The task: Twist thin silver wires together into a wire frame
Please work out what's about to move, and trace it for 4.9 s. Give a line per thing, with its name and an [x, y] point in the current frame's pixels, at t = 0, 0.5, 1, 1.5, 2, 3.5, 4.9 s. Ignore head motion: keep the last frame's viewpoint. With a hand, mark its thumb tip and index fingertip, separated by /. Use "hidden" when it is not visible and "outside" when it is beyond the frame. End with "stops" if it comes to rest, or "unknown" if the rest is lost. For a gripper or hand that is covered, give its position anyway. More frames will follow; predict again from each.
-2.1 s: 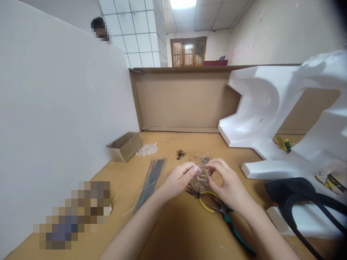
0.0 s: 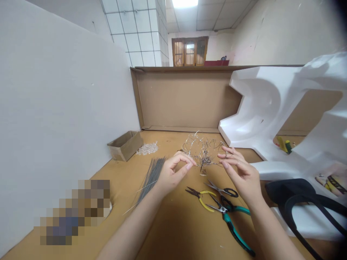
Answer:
silver wire frame: [203, 152] [199, 157] [198, 160] [201, 172] [199, 180] [203, 178] [200, 177]
left hand: [191, 165]/[192, 168] [199, 170]/[201, 171] [201, 172]/[201, 168] [195, 166]/[191, 168] [198, 168]/[197, 168] [201, 173]/[197, 167] [195, 169]/[192, 162]
right hand: [223, 163]/[220, 165] [212, 172]/[205, 169] [204, 175]/[199, 169] [213, 173]/[218, 154] [203, 179]/[201, 164] [213, 167]/[210, 166] [208, 172]/[209, 175]

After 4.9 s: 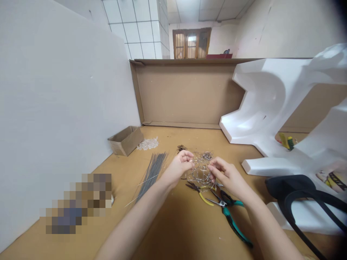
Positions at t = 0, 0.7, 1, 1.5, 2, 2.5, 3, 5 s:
silver wire frame: [201, 172] [204, 181] [203, 176] [205, 181] [201, 191] [207, 193] [208, 190] [195, 215]
left hand: [196, 164]/[193, 157] [195, 166]/[194, 159] [197, 167]/[196, 158] [199, 166]/[198, 160] [201, 176]/[207, 172] [203, 176]/[214, 175] [198, 173]/[206, 168] [194, 209]/[193, 206]
right hand: [209, 167]/[210, 170] [209, 166]/[211, 169] [210, 163]/[210, 167] [208, 168]/[206, 172] [203, 176]/[202, 163] [206, 176]/[206, 178] [204, 171]/[206, 172] unknown

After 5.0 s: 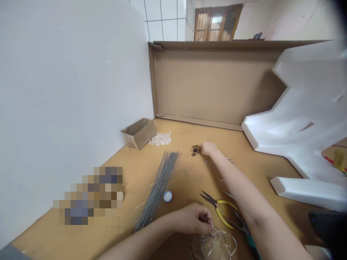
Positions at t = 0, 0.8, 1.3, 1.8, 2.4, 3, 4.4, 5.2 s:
silver wire frame: [214, 244] [220, 248] outside outside outside outside outside outside
black-handled scissors: [259, 222] [259, 222] [259, 222] [259, 222] [242, 210] [251, 253] [244, 211] [252, 217]
small black tie: hidden [215, 206] [216, 226] [222, 224] [218, 220] [211, 212] outside [220, 241]
left hand: [213, 235]/[211, 230] [220, 219]/[212, 209] [218, 231]/[214, 229] [227, 253]/[223, 238] [219, 240]/[223, 219] [212, 227]/[216, 206] outside/[220, 251] [223, 244]/[222, 240]

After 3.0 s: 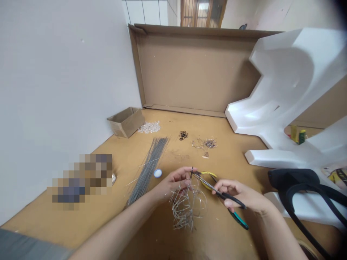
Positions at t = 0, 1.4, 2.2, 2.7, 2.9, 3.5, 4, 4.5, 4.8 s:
silver wire frame: [188, 205] [186, 222] [191, 216] [194, 217] [192, 221] [191, 221] [190, 222] [189, 224] [191, 216]
black-handled scissors: [219, 192] [221, 175] [224, 173] stops
small black tie: [192, 173] [194, 202] [199, 191] [201, 185] [202, 183] [197, 192] [199, 199] [197, 202] [197, 198]
left hand: [192, 181]/[197, 170] [201, 200]/[198, 198] [199, 190]/[200, 190] [202, 193]/[200, 189] [203, 205]/[201, 187] [196, 200]/[197, 195] [199, 200]/[199, 199] [198, 198]/[198, 198] [189, 199]/[189, 191]
right hand: [223, 203]/[214, 194] [229, 183]/[229, 183] [198, 193]/[197, 189] [199, 189]/[201, 191] [204, 185]/[208, 189] [199, 193]/[199, 194] [198, 203]/[199, 206] [197, 206]/[196, 205] [200, 202]/[197, 200]

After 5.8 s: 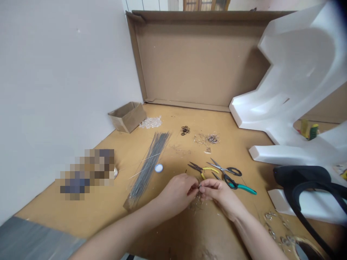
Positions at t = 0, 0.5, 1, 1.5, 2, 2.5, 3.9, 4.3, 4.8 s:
silver wire frame: [197, 201] [197, 199] [198, 198] [204, 207] [199, 212] [199, 207] [199, 212] [199, 207] [200, 208]
left hand: [198, 189]/[197, 193] [195, 188]/[195, 193] [195, 185]/[198, 188] [199, 187]/[201, 191] [200, 185]/[202, 190] [202, 185]/[201, 189] [205, 187]/[202, 189] [201, 189]/[201, 192] [205, 188]/[204, 183]
right hand: [200, 190]/[200, 187] [199, 191]/[198, 187] [200, 186]/[201, 185] [207, 188]/[205, 188] [208, 194]/[201, 187] [203, 187]/[197, 186] [204, 186]/[204, 187] [203, 186]/[207, 186] [204, 190]/[209, 189]

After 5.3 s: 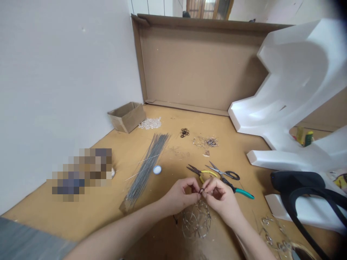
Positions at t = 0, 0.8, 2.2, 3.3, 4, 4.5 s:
silver wire frame: [196, 218] [198, 212] [194, 181] [198, 174] stops
small black tie: [202, 191] [201, 189] [199, 174] [206, 164] [198, 157] [199, 161]
left hand: [203, 198]/[199, 197] [201, 185]/[200, 188] [189, 169]/[188, 173] [186, 181]/[198, 170] [191, 172]/[188, 170] [187, 166]/[184, 169]
right hand: [202, 193]/[208, 194] [205, 190]/[204, 193] [208, 182]/[211, 184] [215, 181]/[213, 170] [211, 178]/[212, 169] [209, 177]/[212, 168]

